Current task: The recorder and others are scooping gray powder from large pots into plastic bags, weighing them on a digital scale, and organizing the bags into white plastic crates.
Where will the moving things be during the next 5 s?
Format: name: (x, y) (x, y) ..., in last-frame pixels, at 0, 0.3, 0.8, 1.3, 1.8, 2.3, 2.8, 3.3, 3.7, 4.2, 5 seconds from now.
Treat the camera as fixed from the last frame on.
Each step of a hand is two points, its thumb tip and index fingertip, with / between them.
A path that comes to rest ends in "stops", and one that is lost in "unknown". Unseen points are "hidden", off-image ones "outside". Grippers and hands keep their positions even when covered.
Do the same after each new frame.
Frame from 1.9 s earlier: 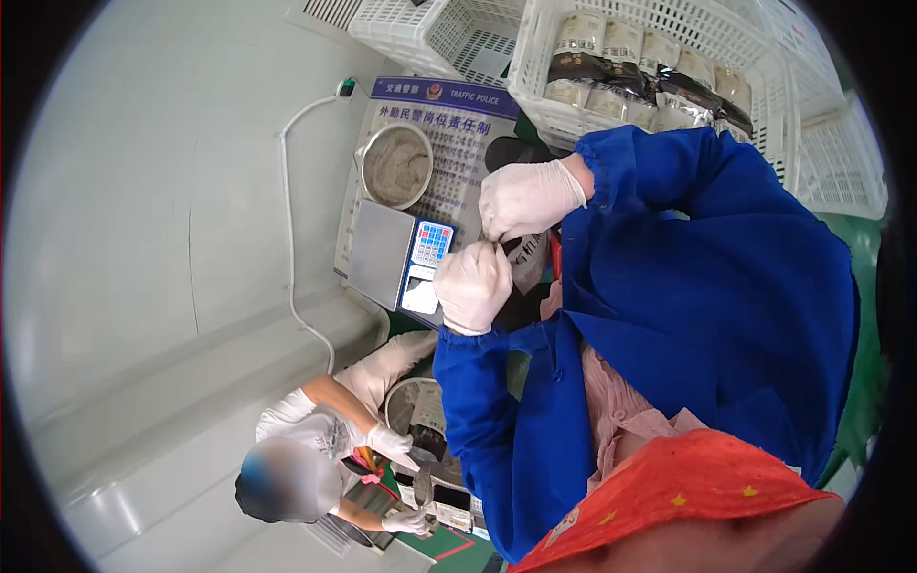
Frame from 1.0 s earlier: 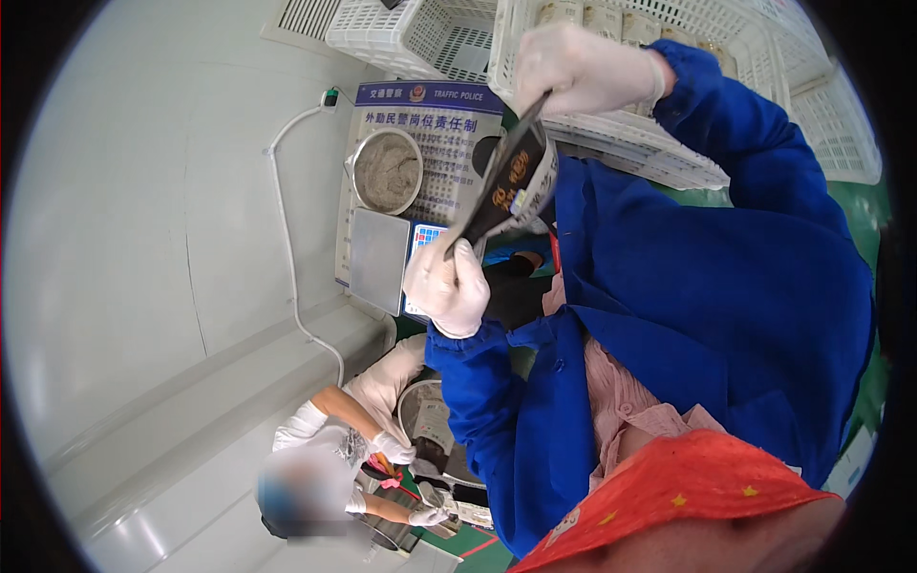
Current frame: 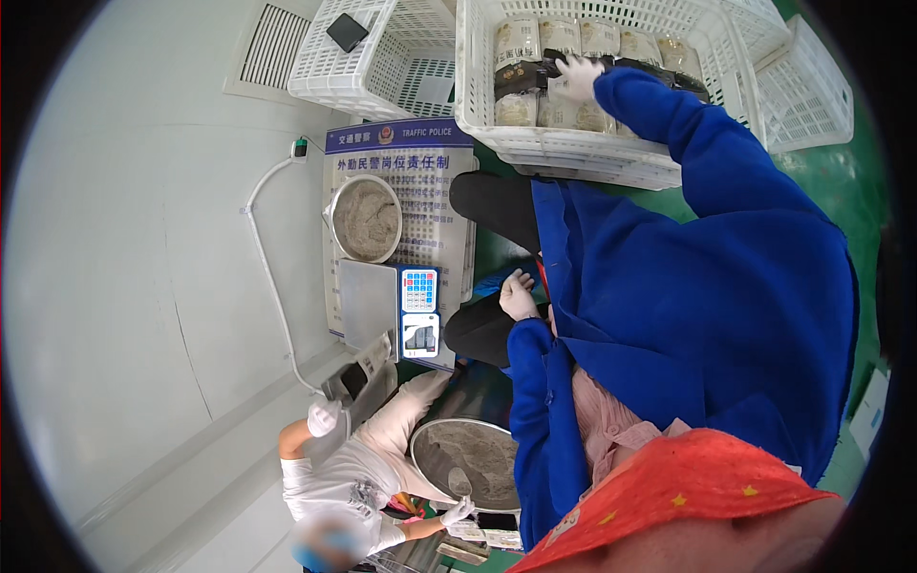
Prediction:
black and clear powder pouch: (567, 89) (546, 106) hidden hidden hidden hidden hidden hidden hidden hidden hidden
black and clear powder pouch: (361, 377) (361, 377) (361, 377) (361, 377) (361, 377) (361, 377) (361, 377) (361, 377) (361, 377) (361, 377) (340, 361)
small metal scoop: (381, 232) (381, 232) (381, 232) (381, 232) (363, 231) (380, 224) (320, 221) (305, 386) (290, 362) (349, 237) (370, 235)
left hand: (509, 276)/(516, 270) (516, 271)/(522, 265) (518, 261)/(527, 258) (518, 260)/(526, 256) (527, 259)/(534, 253) (529, 257)/(537, 252) (521, 251)/(530, 246) (516, 250)/(523, 244) (517, 250)/(524, 244) (521, 251)/(527, 246) (332, 340)/(339, 348)
right hand: (550, 87)/(554, 60) (559, 100)/(552, 68) (390, 108)/(369, 91) (376, 220)/(357, 208) (355, 216)/(360, 209) (370, 196)/(378, 205) (311, 198)/(320, 213) (270, 359)/(285, 357) (254, 317)/(270, 320) (330, 203)/(343, 203) (411, 213)/(405, 209)

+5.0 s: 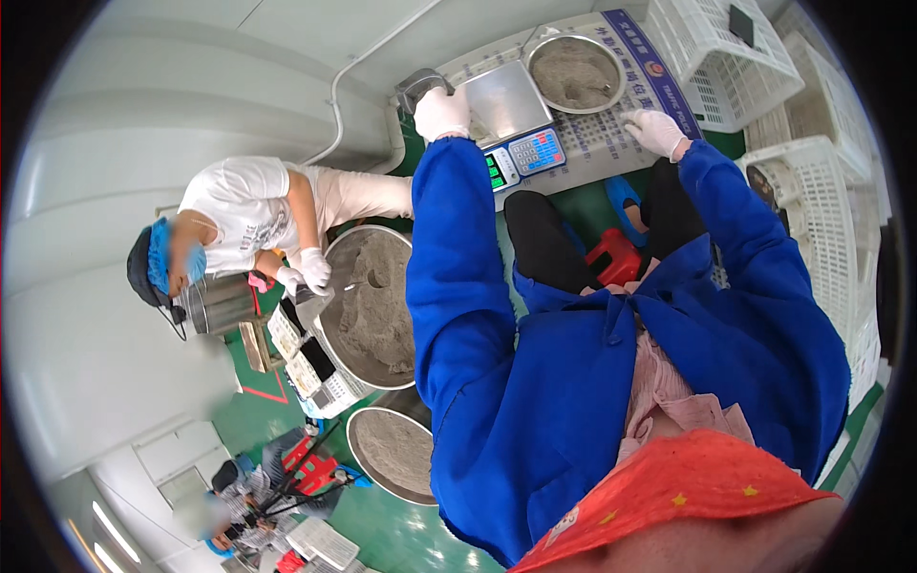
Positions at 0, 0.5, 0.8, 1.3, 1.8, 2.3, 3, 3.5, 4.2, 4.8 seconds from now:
black and clear powder pouch: (434, 103) (582, 117) (599, 153) (610, 149) (599, 154) (607, 150) (586, 170) (608, 154) (600, 155) (612, 177)
left hand: (461, 85)/(449, 96) (567, 119)/(560, 112) (587, 150)/(584, 147) (588, 158)/(590, 157) (581, 156)/(584, 152) (583, 159)/(574, 155) (582, 159)/(572, 162) (580, 165)/(574, 164) (563, 164)/(561, 164) (597, 156)/(597, 152)
right hand: (630, 124)/(627, 115) (631, 183)/(628, 173) (609, 236)/(590, 224) (643, 117)/(641, 115) (632, 140)/(625, 135) (646, 139)/(639, 133) (593, 163)/(593, 156) (639, 142)/(639, 139) (636, 137)/(633, 127) (638, 151)/(646, 145)

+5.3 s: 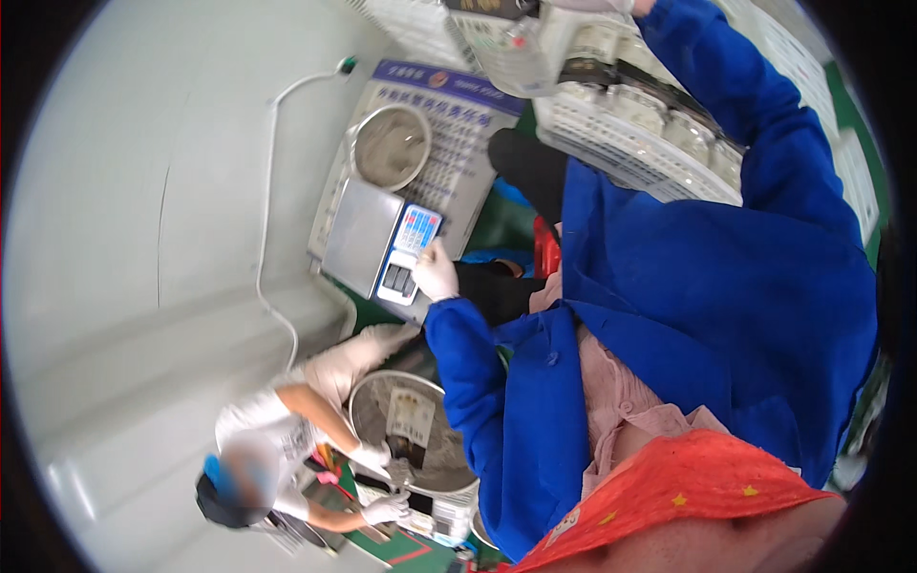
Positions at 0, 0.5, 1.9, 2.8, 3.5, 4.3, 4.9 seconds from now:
black and clear powder pouch: (504, 40) (644, 56) (582, 93) hidden hidden hidden hidden
left hand: (437, 240)/(438, 246) (520, 237)/(520, 241) (521, 250)/(522, 257) (526, 246)/(526, 249) unknown
right hand: outside outside (579, 102)/(580, 76) (534, 251)/(539, 249) (533, 241)/(538, 238) stops

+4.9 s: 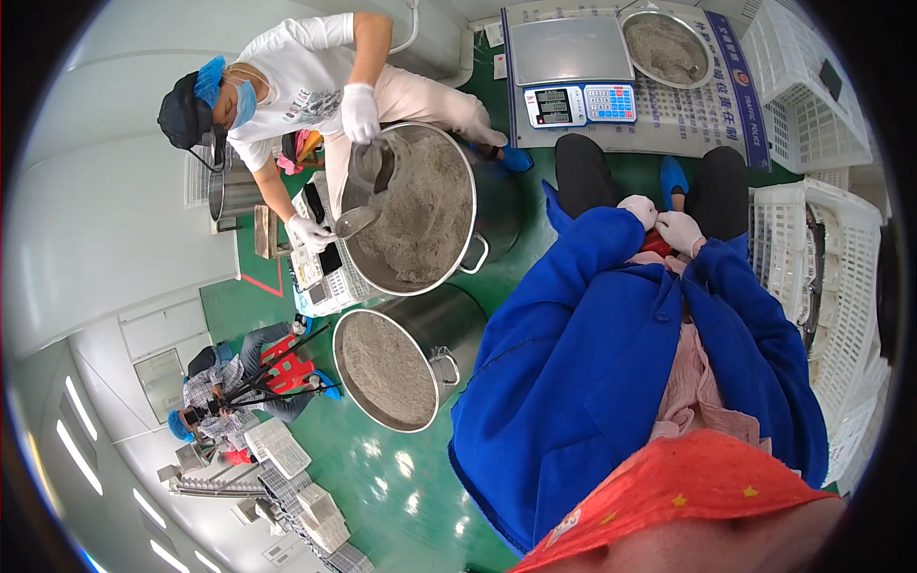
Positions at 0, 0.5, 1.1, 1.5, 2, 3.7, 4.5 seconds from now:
small metal scoop: (685, 66) (685, 66) (685, 66) (685, 66) (685, 66) (686, 42) outside
left hand: (655, 212)/(651, 213) (788, 395)/(824, 402) (740, 432)/(809, 430) (730, 330)/(852, 302) (586, 176)/(568, 150) (590, 138)/(578, 133) (589, 135)/(581, 134)
right hand: (657, 221)/(659, 224) (647, 245)/(647, 244) (651, 244)/(649, 241) (674, 194)/(673, 190) (692, 78)/(702, 65) (716, 44)/(701, 42) outside

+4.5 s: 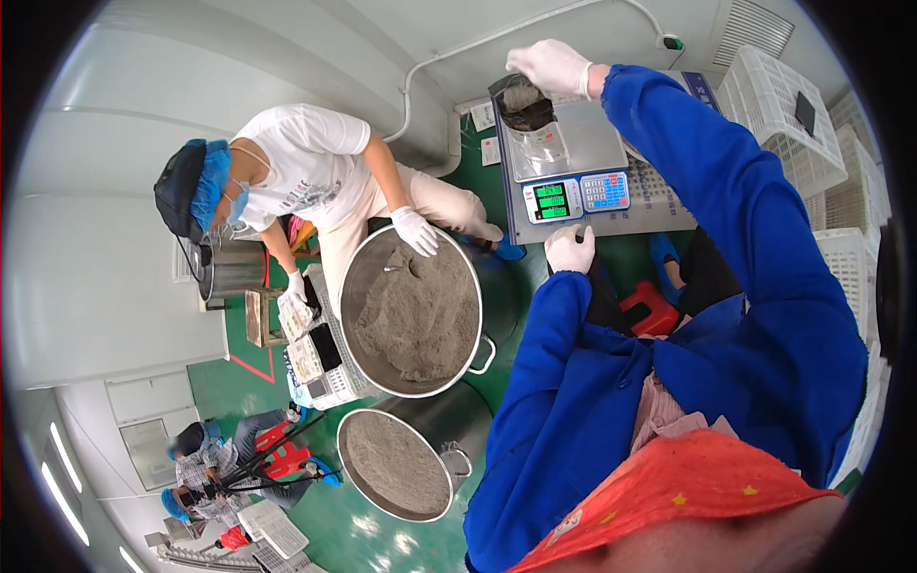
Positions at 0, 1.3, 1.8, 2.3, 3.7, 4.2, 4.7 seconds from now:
black and clear powder pouch: (530, 123) (530, 123) (530, 123) (541, 117) (672, 228) (674, 205) (680, 206)
small metal scoop: (519, 92) (671, 143) (666, 143) (667, 148) (701, 153) stops
left hand: (589, 227)/(580, 226) (592, 226)/(582, 225) (575, 130)/(533, 105) (547, 110)/(532, 118) (662, 230)/(655, 229) (657, 215)/(655, 214) (662, 215)/(659, 215)
right hand: (522, 57)/(518, 61) (688, 127)/(681, 131) (683, 150)/(678, 145) (679, 173)/(674, 154) (707, 230)/(696, 221) (694, 283)/(675, 289) (730, 183)/(728, 173)

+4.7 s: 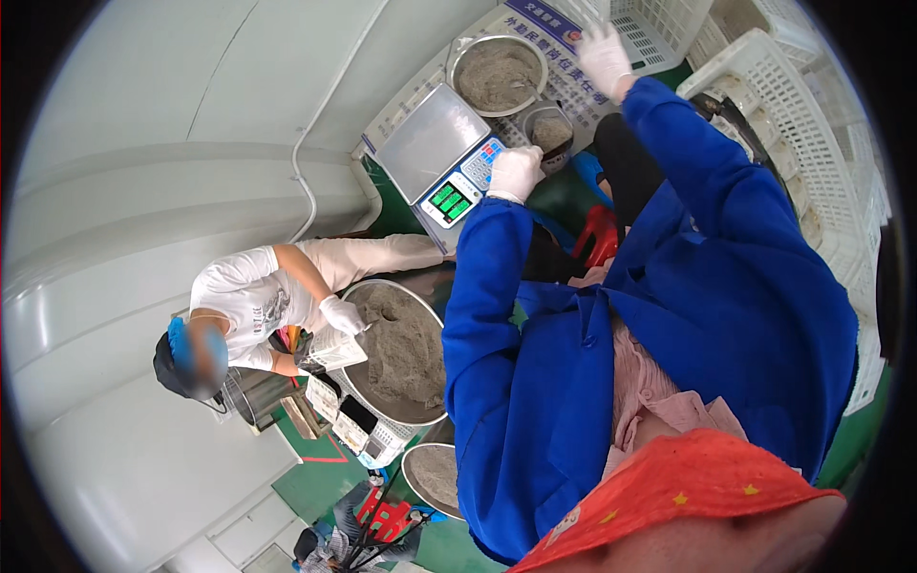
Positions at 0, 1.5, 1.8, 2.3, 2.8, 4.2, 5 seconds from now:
black and clear powder pouch: (549, 136) (545, 162) (530, 164) (549, 156) (567, 141) (719, 49) (707, 98)
left hand: (538, 155)/(537, 157) (528, 167)/(525, 157) (532, 166)/(528, 165) (532, 160)/(529, 158) (537, 164)/(534, 162) (561, 207)/(560, 207) (573, 223)/(569, 227)
right hand: (583, 81)/(576, 73) (544, 160)/(536, 148) (540, 159)/(541, 157) (554, 130)/(543, 129) (598, 106)/(587, 103) (750, 14)/(749, 12) (733, 97)/(747, 97)

